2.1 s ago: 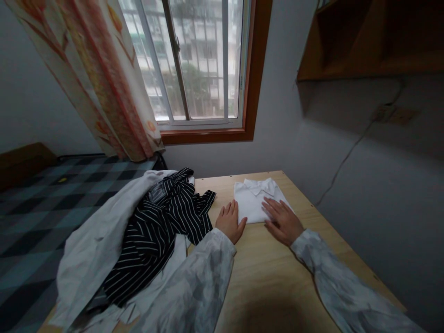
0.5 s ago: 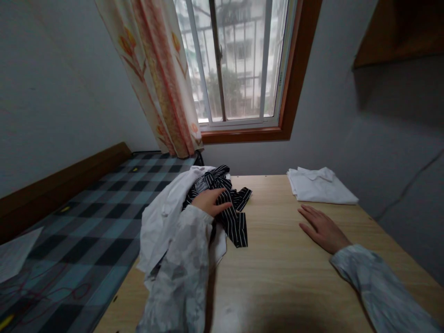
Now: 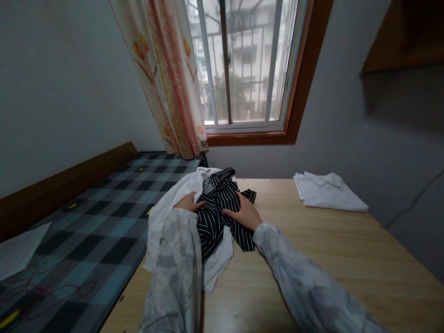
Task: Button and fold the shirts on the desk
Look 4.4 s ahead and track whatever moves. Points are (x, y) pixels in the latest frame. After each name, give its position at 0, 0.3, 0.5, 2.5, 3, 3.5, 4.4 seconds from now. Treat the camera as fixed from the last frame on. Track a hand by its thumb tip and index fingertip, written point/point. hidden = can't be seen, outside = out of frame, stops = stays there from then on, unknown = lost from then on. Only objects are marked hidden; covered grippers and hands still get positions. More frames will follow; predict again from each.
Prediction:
black shirt with white stripes: (218, 209) (217, 211) (217, 209) (280, 209) (284, 215) (292, 225) (296, 229)
left hand: (204, 202)/(199, 195) (200, 196)/(201, 196) (198, 193)/(200, 194) (224, 203)/(222, 204) (252, 216)/(246, 219) (260, 200)/(253, 194) (257, 196)/(253, 197)
right hand: (224, 212)/(234, 192) (223, 207)/(226, 200) (237, 202)/(238, 199) (345, 198)/(343, 190) (271, 195)/(280, 189) (281, 208)/(288, 210) (289, 198)/(289, 198)

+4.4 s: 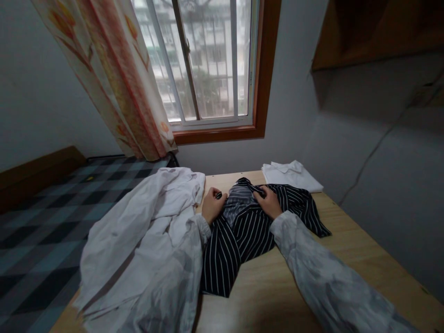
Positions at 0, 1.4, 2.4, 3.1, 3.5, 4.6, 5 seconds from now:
left hand: (224, 195)/(220, 195) (233, 205)/(242, 206) (241, 200)/(239, 188) (240, 198)/(238, 196) (238, 202)/(240, 202) (241, 199)/(240, 199) (242, 200)/(241, 199)
right hand: (256, 192)/(256, 192) (248, 195)/(246, 197) (244, 200)/(245, 201) (253, 199)/(248, 197) (245, 199)/(244, 199) stops

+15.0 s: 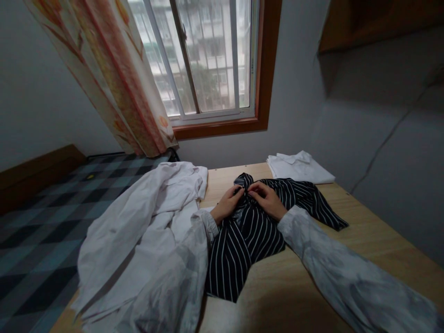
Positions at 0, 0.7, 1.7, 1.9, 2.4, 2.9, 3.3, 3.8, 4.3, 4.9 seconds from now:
black shirt with white stripes: (254, 227) (251, 224) (251, 206) (251, 207) stops
left hand: (246, 190)/(246, 192) (228, 206)/(218, 200) (240, 191)/(235, 197) (242, 194)/(234, 192) (241, 193)/(240, 195) (238, 188)/(240, 189) (237, 188)/(239, 191) (244, 195)/(240, 195) (232, 184)/(233, 190) (234, 185)/(234, 191)
right hand: (249, 192)/(249, 192) (280, 187)/(281, 186) (256, 181)/(255, 181) (255, 179)/(252, 179) (247, 193)/(252, 194) (253, 186)/(252, 190) (252, 187)/(250, 184) (249, 191)/(249, 188) (261, 181)/(259, 181) (253, 183)/(256, 187)

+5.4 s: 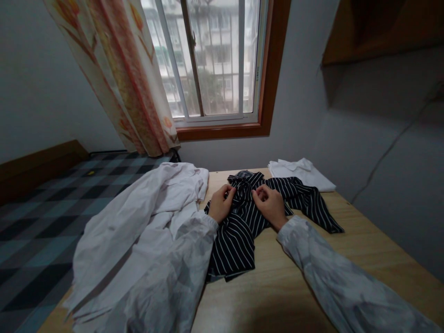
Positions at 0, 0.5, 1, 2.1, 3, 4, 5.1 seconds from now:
left hand: (235, 188)/(235, 194) (236, 189)/(235, 195) (237, 189)/(236, 195) (237, 189)/(236, 195) (241, 193)/(241, 197) (244, 196)/(244, 199) (247, 198)/(246, 202)
right hand: (251, 194)/(255, 198) (258, 189)/(257, 188) (245, 198)/(256, 200) (254, 202)/(258, 206) (259, 201)/(257, 200) (248, 197)/(246, 201) (250, 195)/(251, 196)

